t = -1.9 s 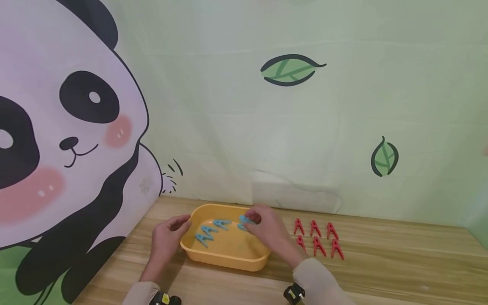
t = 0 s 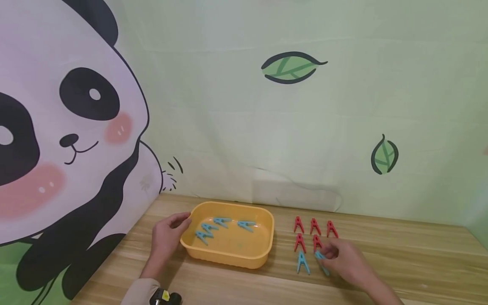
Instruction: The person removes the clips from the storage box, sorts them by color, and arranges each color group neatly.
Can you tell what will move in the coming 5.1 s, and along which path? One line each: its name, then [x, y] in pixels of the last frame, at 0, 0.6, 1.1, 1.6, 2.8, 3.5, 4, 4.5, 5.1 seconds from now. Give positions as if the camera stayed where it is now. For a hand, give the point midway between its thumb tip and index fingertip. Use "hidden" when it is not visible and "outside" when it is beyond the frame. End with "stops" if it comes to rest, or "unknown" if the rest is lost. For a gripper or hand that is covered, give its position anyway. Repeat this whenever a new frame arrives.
blue plastic clip: [247, 225] [247, 225] [247, 225] [247, 225] [247, 225] [247, 225] [241, 223] [240, 228] [234, 222]
right hand: [310, 249] [312, 252] [315, 255] [313, 253] [260, 221] [235, 220] [239, 217] [240, 224] [233, 221]

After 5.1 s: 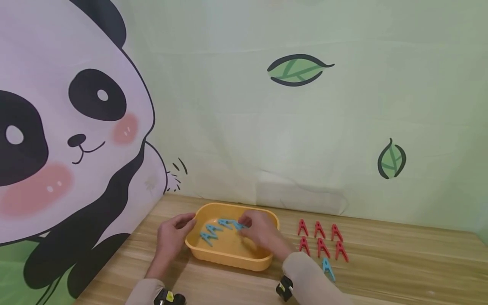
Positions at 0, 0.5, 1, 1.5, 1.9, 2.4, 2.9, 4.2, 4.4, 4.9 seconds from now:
blue plastic clip: [238, 225] [251, 226] [268, 226] [291, 232] [307, 236] [324, 242] [338, 250] [347, 272] stops
right hand: [237, 223] [247, 222] [263, 224] [284, 228] [298, 232] [314, 237] [328, 243] [335, 259] stops

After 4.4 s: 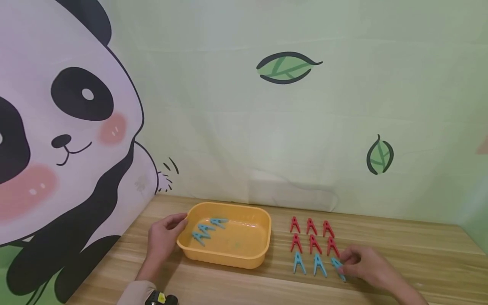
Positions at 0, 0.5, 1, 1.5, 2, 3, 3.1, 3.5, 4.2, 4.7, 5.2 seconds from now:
right hand: [328, 256] [327, 256] [326, 255] [326, 254] [326, 254] [320, 241] [314, 238] [282, 228] [229, 226] [214, 226] [205, 228]

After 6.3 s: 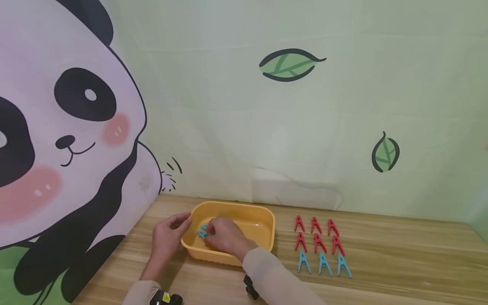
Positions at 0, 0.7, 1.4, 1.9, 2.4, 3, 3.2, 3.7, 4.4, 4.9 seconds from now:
blue plastic clip: [203, 235] [206, 237] [214, 224] [235, 222] [262, 230] [295, 259] [302, 275] [306, 285] stops
right hand: [206, 230] [208, 232] [216, 220] [235, 219] [259, 229] [288, 256] [292, 269] [298, 279] stops

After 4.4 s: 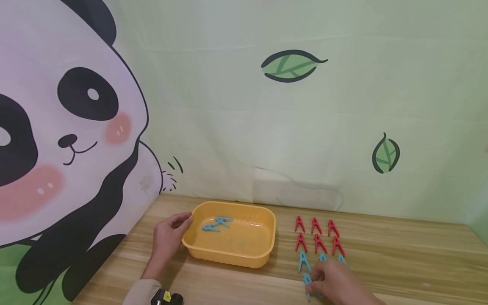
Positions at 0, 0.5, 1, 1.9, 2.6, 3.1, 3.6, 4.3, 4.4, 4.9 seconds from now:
blue plastic clip: [223, 221] [223, 221] [223, 221] [223, 221] [223, 221] [223, 221] [222, 224] [229, 221] [228, 218] [239, 216]
right hand: [299, 276] [298, 276] [296, 264] [238, 225] [224, 220] [222, 218] [225, 222] [227, 217] [227, 214] [235, 211]

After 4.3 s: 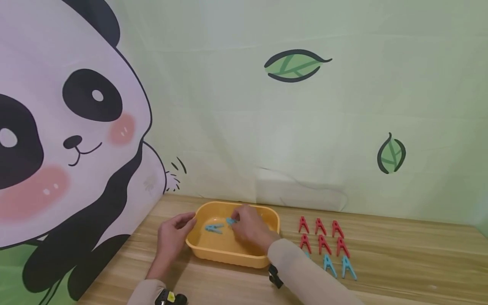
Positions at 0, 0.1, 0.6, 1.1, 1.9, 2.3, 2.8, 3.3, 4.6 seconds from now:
blue plastic clip: [233, 221] [232, 218] [242, 216] [267, 222] [307, 247] [319, 258] [332, 282] [333, 287] [334, 288]
right hand: [230, 217] [230, 214] [238, 211] [261, 218] [296, 241] [309, 251] [319, 273] [321, 278] [323, 276]

